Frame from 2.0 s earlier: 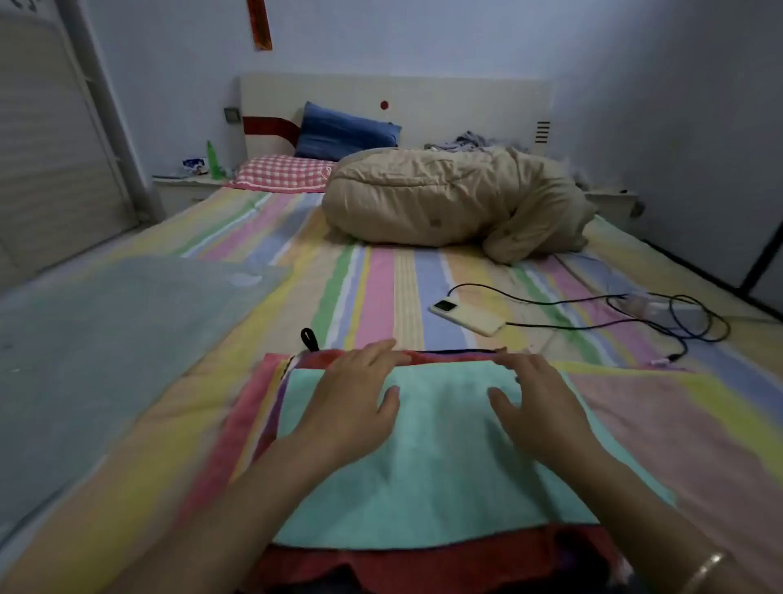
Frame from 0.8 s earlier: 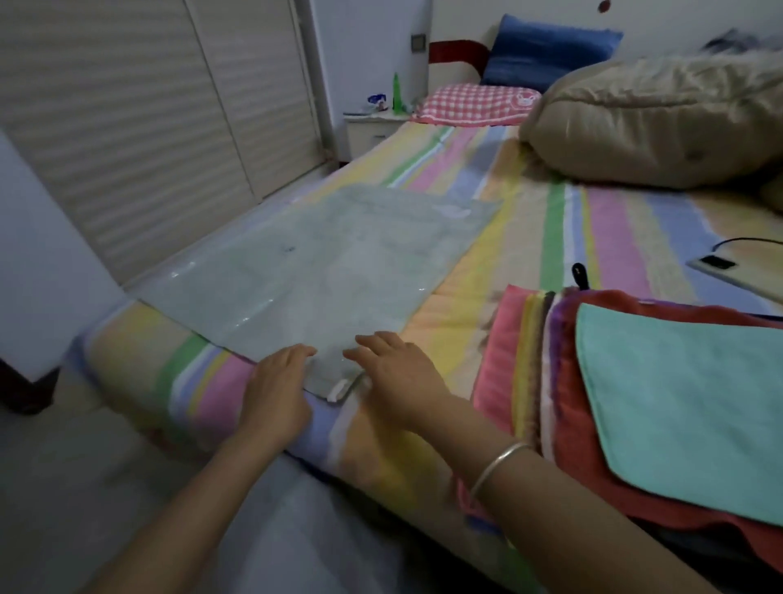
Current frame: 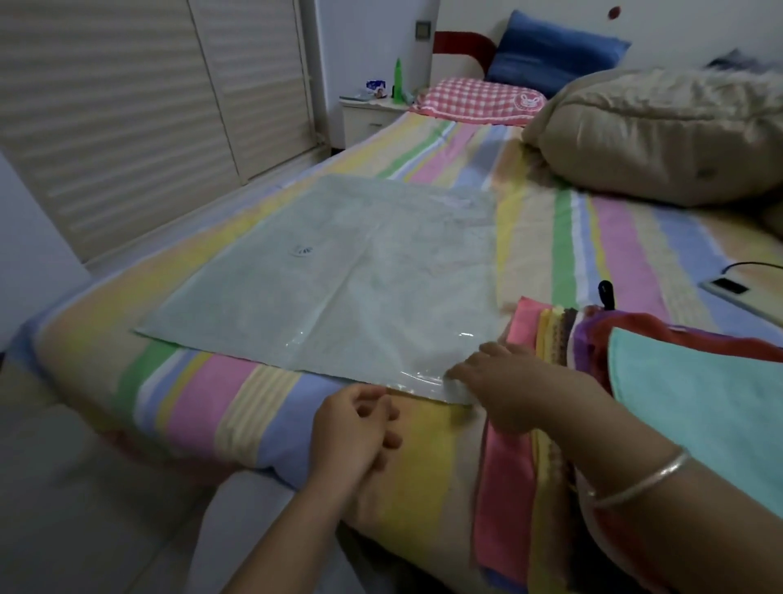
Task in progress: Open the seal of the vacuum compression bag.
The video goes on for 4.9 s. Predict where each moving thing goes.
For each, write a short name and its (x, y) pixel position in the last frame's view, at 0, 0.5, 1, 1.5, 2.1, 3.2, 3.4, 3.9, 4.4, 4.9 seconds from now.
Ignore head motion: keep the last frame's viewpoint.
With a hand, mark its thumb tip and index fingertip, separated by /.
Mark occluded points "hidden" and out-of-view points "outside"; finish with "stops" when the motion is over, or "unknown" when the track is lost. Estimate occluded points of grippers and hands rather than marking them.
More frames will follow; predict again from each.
left hand: (381, 392)/(388, 391) (382, 389)/(394, 391) (383, 387)/(395, 392) (394, 384)/(400, 397) (394, 392)/(403, 401) (406, 382)/(400, 411) (378, 363)/(382, 387) (385, 361)/(385, 382) (359, 315)/(346, 329) (308, 356)/(305, 373)
right hand: (485, 396)/(442, 366) (399, 382)/(392, 371) (402, 386)/(402, 387) (427, 402)/(428, 397) (419, 366)/(421, 368) (449, 340)/(442, 327) (460, 369)/(449, 357) (415, 367)/(407, 362) (426, 288)/(429, 299) (458, 263)/(445, 240)

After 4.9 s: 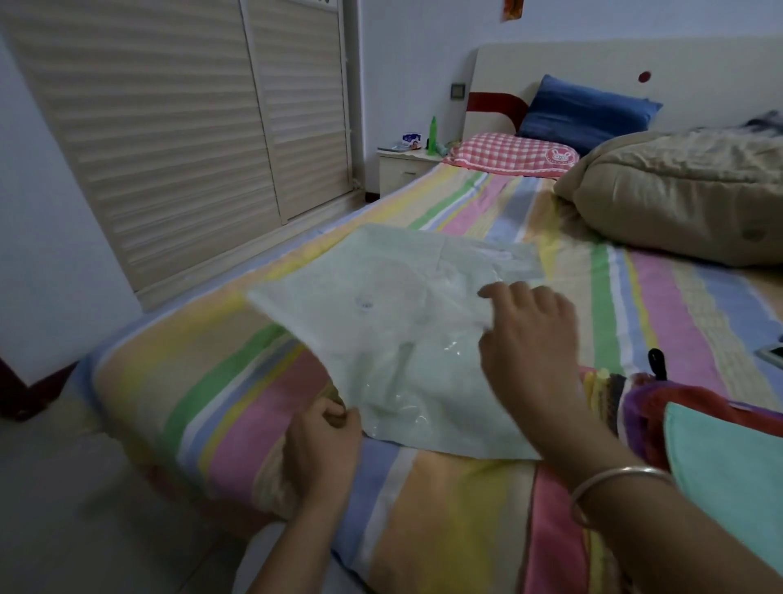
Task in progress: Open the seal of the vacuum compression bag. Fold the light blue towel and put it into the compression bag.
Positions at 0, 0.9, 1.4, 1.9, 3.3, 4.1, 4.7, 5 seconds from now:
translucent vacuum compression bag: (416, 325) (466, 311) (440, 296) (405, 326) stops
light blue towel: (736, 478) (736, 478) (736, 478) (736, 478) outside outside outside outside
left hand: (348, 406)/(346, 424) (316, 339)/(308, 362) (302, 408)/(277, 400) (545, 428)/(560, 390) outside (782, 475)/(768, 425) (723, 503)/(706, 444) (702, 486)/(694, 411)
right hand: (504, 325)/(491, 302) (382, 332)/(384, 342) (393, 327)/(390, 319) (597, 423)/(592, 377) outside outside outside outside

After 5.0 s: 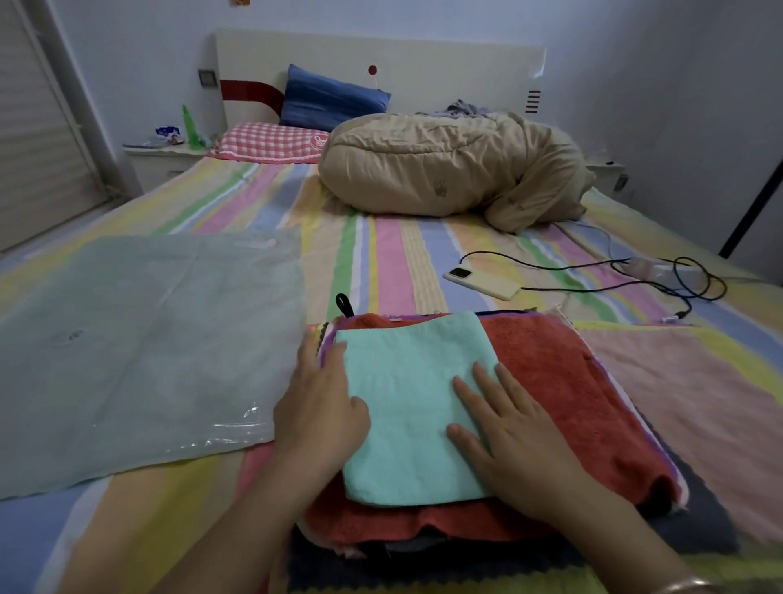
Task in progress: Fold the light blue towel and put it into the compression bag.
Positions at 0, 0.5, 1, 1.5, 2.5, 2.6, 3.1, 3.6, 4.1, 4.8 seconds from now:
translucent vacuum compression bag: (153, 343) (153, 343) (153, 343) (153, 343) (153, 343) (153, 343) (153, 343) (153, 343) (162, 337) (182, 329)
light blue towel: (418, 404) (447, 408) (395, 415) (379, 418) (414, 415) (407, 414) (426, 389) (224, 345) (238, 377) (106, 422)
left hand: (350, 389)/(345, 335) (452, 414)/(440, 359) (338, 339)/(348, 325) (348, 374)/(331, 343) (415, 414)/(409, 350) (388, 365)/(396, 347) (220, 443)/(224, 412) (99, 448)/(135, 419) (3, 441)/(36, 432) (25, 375)/(40, 356)
right hand: (467, 428)/(456, 365) (480, 378)/(470, 350) (376, 374)/(356, 333) (372, 388)/(349, 365) (419, 388)/(408, 354) (409, 386)/(404, 363) (377, 402)/(403, 368) (227, 373)/(233, 349) (221, 397)/(231, 369) (102, 452)/(92, 420)

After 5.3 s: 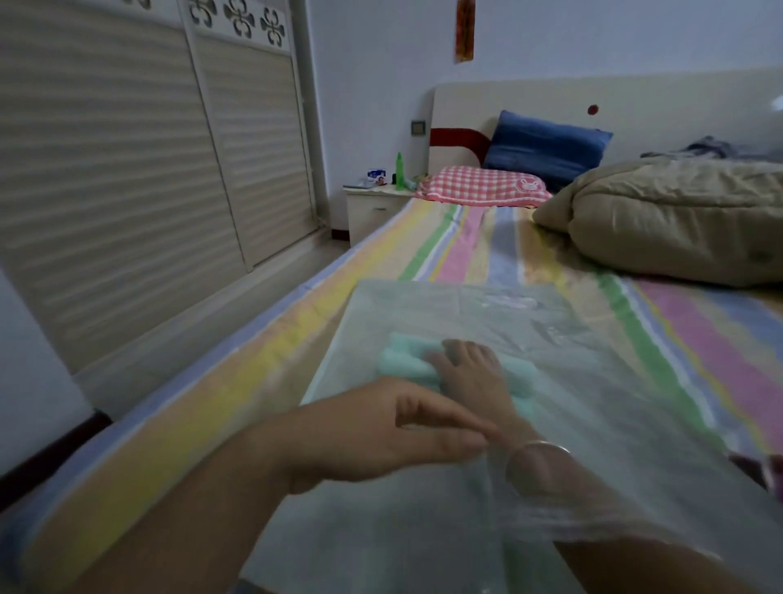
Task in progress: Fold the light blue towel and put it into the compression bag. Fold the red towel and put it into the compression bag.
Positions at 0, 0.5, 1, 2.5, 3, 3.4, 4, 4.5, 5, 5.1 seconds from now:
translucent vacuum compression bag: (514, 410) (483, 377) (454, 347) (449, 336) (436, 331) (431, 326) (430, 332) (469, 414) stops
light blue towel: (453, 374) (422, 336) (391, 297) (372, 303) (368, 297) (366, 287) (375, 291) stops
left hand: (480, 444)/(503, 430) (356, 338)/(347, 322) (355, 341)/(364, 331) (354, 332)/(347, 326) (357, 333)/(350, 327) (357, 342)/(353, 329) (352, 336)/(347, 327) (359, 363)/(342, 337) outside outside
right hand: (433, 389)/(435, 378) (420, 344)/(407, 330) (383, 303)/(381, 297) (369, 321)/(374, 313) (348, 319)/(353, 316) (354, 310)/(348, 298) (378, 304)/(387, 295) (438, 418)/(451, 418) outside outside

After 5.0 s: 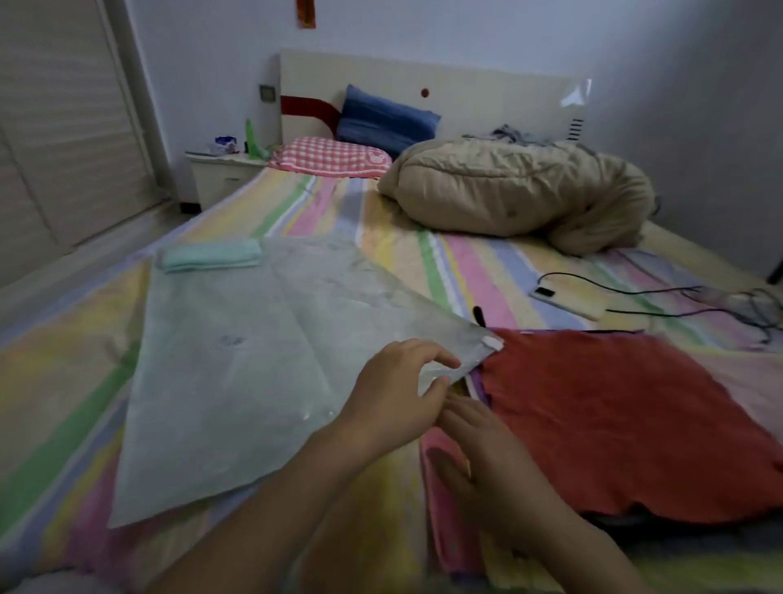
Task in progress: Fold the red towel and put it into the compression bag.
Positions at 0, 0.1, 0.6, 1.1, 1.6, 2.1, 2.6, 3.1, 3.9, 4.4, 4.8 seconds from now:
translucent vacuum compression bag: (288, 349) (288, 349) (288, 349) (310, 355) (379, 366) stops
red towel: (618, 423) (618, 423) (651, 413) (648, 422) (657, 423) (647, 416) (653, 422) (611, 418) (601, 412) stops
left hand: (447, 373)/(462, 359) (503, 396)/(519, 387) (588, 485)/(573, 458) (432, 412)/(436, 383) (597, 470)/(566, 462) (627, 481)/(613, 486) (663, 476)/(614, 483) (530, 382)/(530, 387) (538, 334)/(532, 340) (503, 331)/(500, 347) (481, 326)/(485, 337)
right hand: (427, 447)/(410, 411) (506, 440)/(490, 416) (634, 500)/(619, 476) (647, 484)/(635, 486) (639, 499)/(627, 479) (777, 499)/(782, 474) outside (651, 501)/(598, 479) (586, 476)/(571, 468) (586, 448)/(580, 457) (573, 462)/(571, 469)

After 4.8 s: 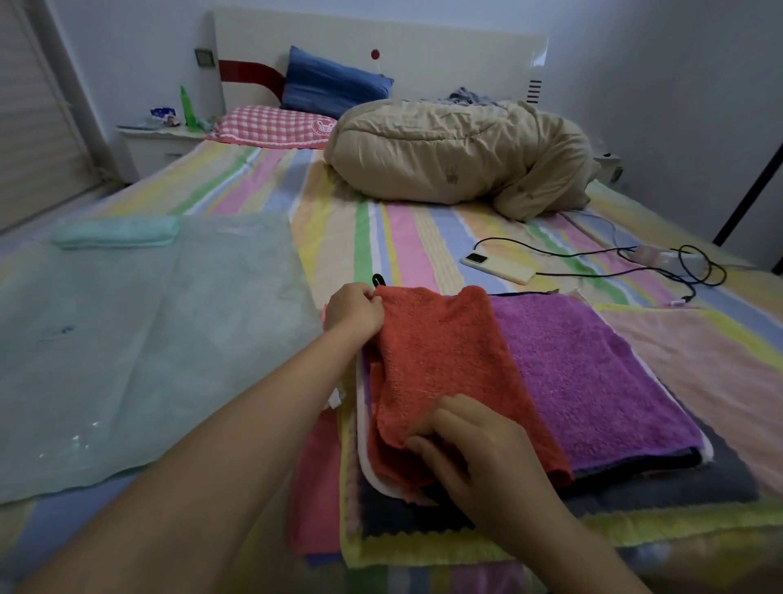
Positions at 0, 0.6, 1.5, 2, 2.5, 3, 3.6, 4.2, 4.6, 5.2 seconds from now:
red towel: (450, 374) (452, 384) (460, 378) (460, 378) (461, 380) (457, 366) (471, 405) (448, 374) (452, 374) (491, 372)
left hand: (377, 294)/(380, 305) (418, 319)/(428, 293) (431, 352)/(418, 315) (496, 423)/(498, 421) (505, 455)/(492, 445) (410, 427)/(428, 407) (422, 407)/(424, 403) (397, 328)/(385, 337) (406, 327)/(383, 315) (493, 369)/(470, 332)
right hand: (410, 431)/(415, 438) (479, 372)/(463, 344) (466, 342)/(473, 309) (562, 484)/(517, 426) (549, 467)/(535, 443) (536, 373)/(536, 380) (553, 366)/(553, 377) (502, 323)/(505, 328) (513, 327)/(517, 337) (525, 355)/(521, 352)

